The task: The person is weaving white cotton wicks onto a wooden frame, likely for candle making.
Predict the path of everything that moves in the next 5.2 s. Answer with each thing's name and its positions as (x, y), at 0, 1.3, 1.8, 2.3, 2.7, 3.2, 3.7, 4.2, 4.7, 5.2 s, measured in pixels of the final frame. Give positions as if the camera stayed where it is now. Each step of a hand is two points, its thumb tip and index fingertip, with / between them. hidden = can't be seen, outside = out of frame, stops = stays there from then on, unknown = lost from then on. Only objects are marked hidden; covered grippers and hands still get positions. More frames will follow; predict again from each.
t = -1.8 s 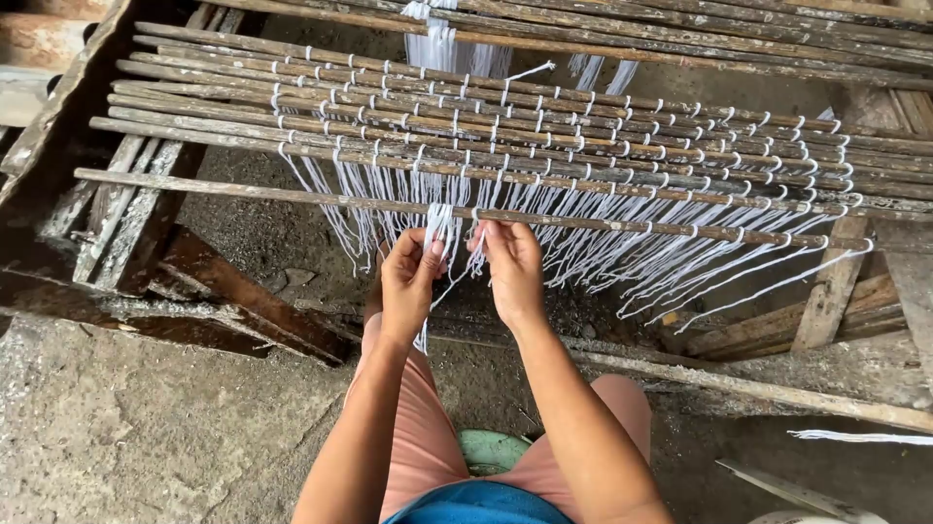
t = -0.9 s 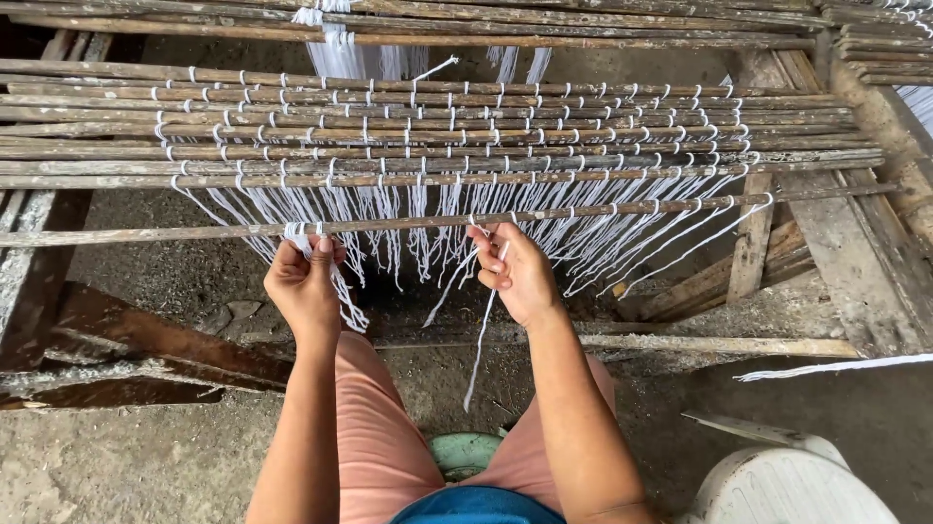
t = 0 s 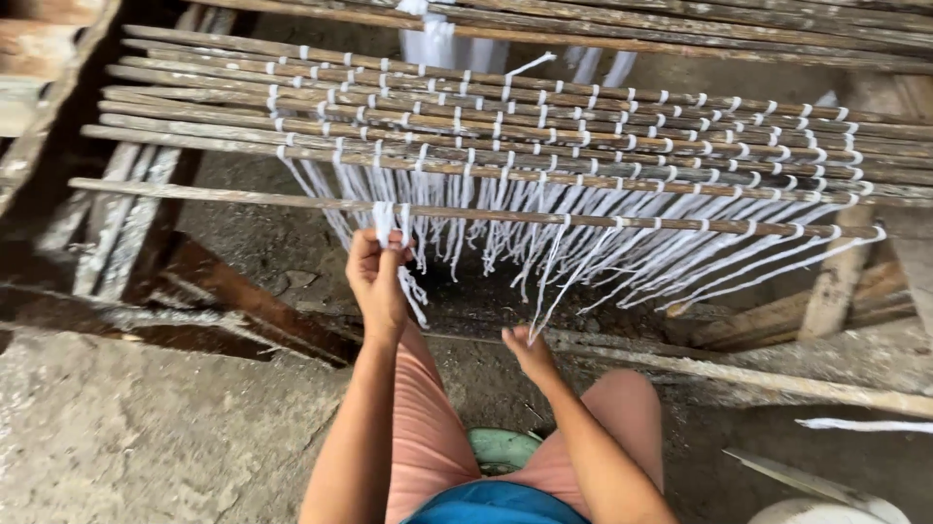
bunch of white cotton wicks: (386, 221) (378, 220) (377, 221) (372, 220) (372, 221) (375, 220) (372, 221) (371, 221) (365, 220) (351, 220)
left hand: (396, 236)/(395, 237) (383, 237)/(382, 235) (386, 238)/(386, 232) (382, 240)/(384, 234) (386, 238)/(386, 233) (384, 237)/(386, 231) (363, 244)/(375, 238) (361, 229)/(367, 224) (352, 216)/(354, 221) (351, 213)/(360, 217)
right hand: (500, 330)/(509, 334) (438, 247)/(441, 206) (390, 241)/(390, 223) (484, 220)/(464, 233) (509, 216)/(474, 248) (462, 293)/(458, 302) (407, 280)/(405, 288) (386, 230)/(389, 225) (399, 230)/(403, 225) (448, 224)/(448, 221)

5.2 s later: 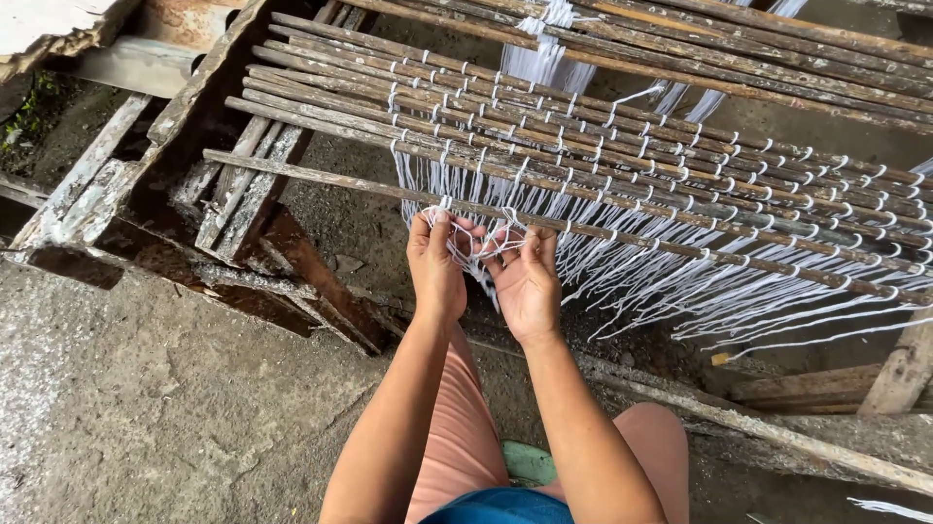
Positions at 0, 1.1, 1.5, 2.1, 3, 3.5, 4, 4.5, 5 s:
bunch of white cotton wicks: (442, 218) (452, 217) (450, 220) (444, 234) (405, 220) (406, 221) (412, 214) (411, 214) (403, 213)
left hand: (442, 212)/(448, 217) (461, 236)/(464, 237) (460, 241)/(463, 247) (461, 254)/(463, 250) (417, 227)/(432, 250) (420, 232)/(436, 251) (416, 241)/(415, 243) (389, 229)/(378, 245) (392, 231)/(415, 231)
right hand: (533, 236)/(533, 233) (530, 244)/(515, 247) (473, 294)/(464, 289) (494, 233)/(470, 241) (510, 238)/(477, 249) (471, 297)/(458, 309) (486, 285)/(490, 289) (515, 285)/(513, 268) (502, 384)/(531, 351)

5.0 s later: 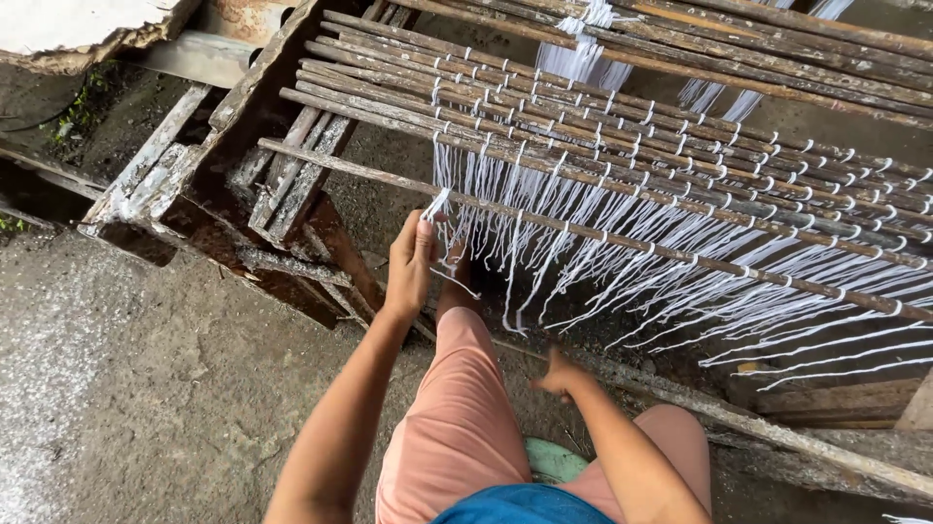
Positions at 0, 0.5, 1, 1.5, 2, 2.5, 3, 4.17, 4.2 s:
left hand: (426, 222)/(447, 223) (432, 231)/(442, 233) (430, 216)/(441, 217) (435, 206)/(436, 209) (448, 225)/(453, 229) (446, 221)/(452, 223) (441, 214)/(453, 220) (414, 229)/(425, 235) (416, 232)/(428, 236)
right hand: (522, 383)/(552, 351) (441, 206)/(439, 201) (462, 207)/(461, 213) (465, 207)/(461, 213) (466, 207)/(465, 208) (444, 218)/(441, 239) (480, 229)/(460, 240) (510, 328)/(525, 323) (508, 334)/(529, 331)

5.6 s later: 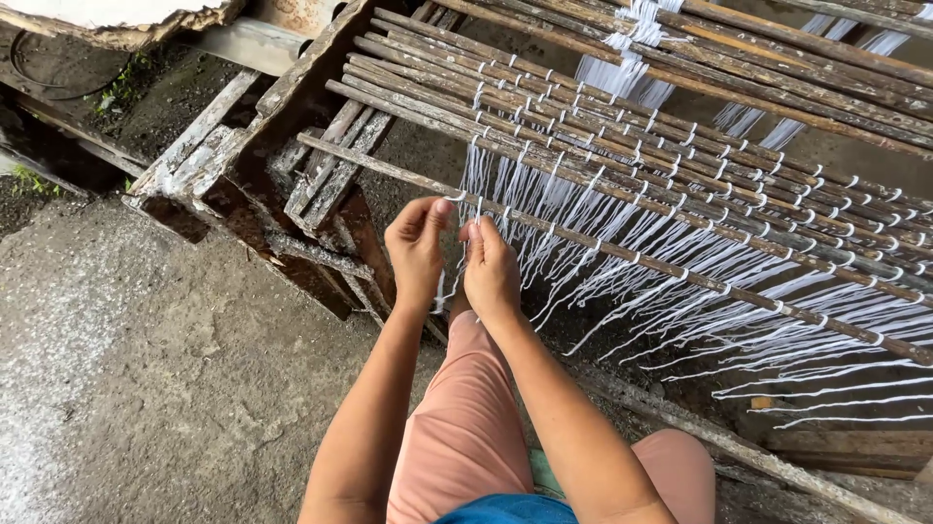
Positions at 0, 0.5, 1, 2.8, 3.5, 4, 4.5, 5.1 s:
bunch of white cotton wicks: (453, 199) (436, 193) (434, 191) hidden hidden hidden hidden hidden
left hand: (448, 200)/(454, 204) (438, 198)/(450, 201) (434, 206)/(449, 211) (407, 182)/(423, 162) (347, 349)/(356, 336) (374, 354)/(390, 339) (450, 382)/(451, 353) (498, 406)/(483, 360)
right hand: (474, 226)/(461, 239) (460, 228)/(454, 239) (464, 261)/(462, 270) (927, 452)/(916, 445) unknown

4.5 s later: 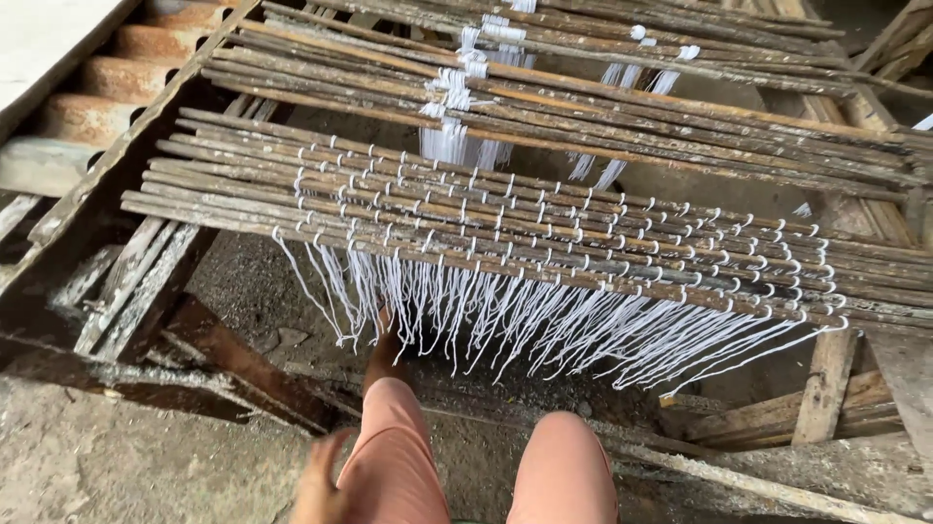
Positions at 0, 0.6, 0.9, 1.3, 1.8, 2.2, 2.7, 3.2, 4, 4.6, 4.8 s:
tan wax-speckled wooden rod: hidden (584, 113) (581, 113) outside (581, 142) (525, 264) (503, 277) (527, 290) (505, 297) stops
thick bunch of white cotton wicks: hidden hidden hidden outside (442, 155) (415, 308) (422, 294) (518, 309) (507, 307) stops
left hand: (356, 464)/(353, 432) (421, 472)/(398, 426) (418, 470)/(395, 422) (407, 461)/(396, 425) (234, 97)/(272, 31) (423, 256)/(452, 260) (419, 265)/(428, 276) (521, 295)/(547, 311) (509, 316)/(513, 318) (501, 315)/(509, 319) (509, 317)/(515, 325)

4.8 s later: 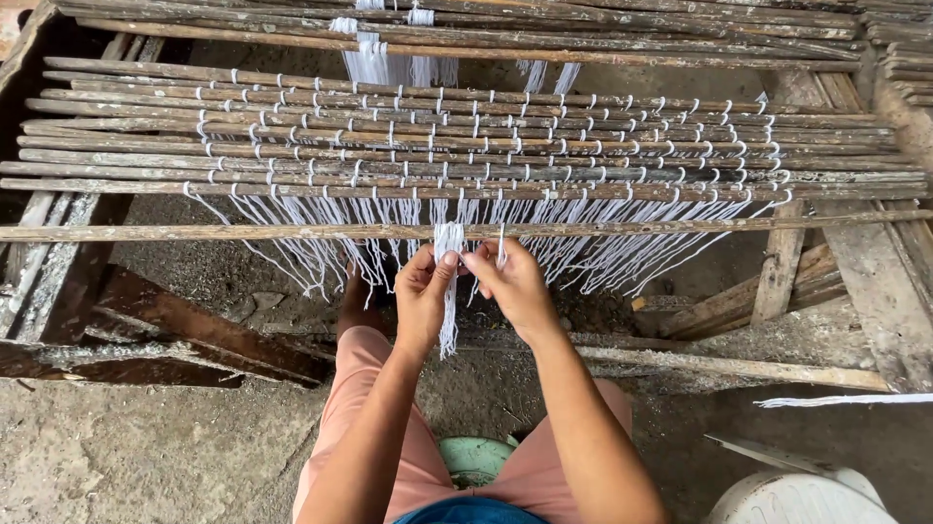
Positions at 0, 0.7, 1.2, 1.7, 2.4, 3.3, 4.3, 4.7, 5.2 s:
thick bunch of white cotton wicks: (448, 243) (398, 238) (392, 242) (389, 243) (404, 243) (407, 248) (402, 247) (402, 249) (367, 239)
left hand: (454, 251)/(462, 259) (409, 249)/(412, 261) (401, 253)/(409, 265) (399, 254)/(406, 268) (414, 249)/(431, 256) (410, 265)/(414, 264) (404, 259)/(415, 268) (400, 264)/(409, 265) (371, 251)/(371, 252)
right hand: (471, 262)/(478, 248) (568, 240)/(547, 251) (716, 240)/(709, 258) (766, 235)/(752, 251) (622, 289)/(602, 301) (422, 253)/(424, 253) (433, 273)/(431, 246) (430, 251)/(430, 251) (487, 240)/(480, 242)

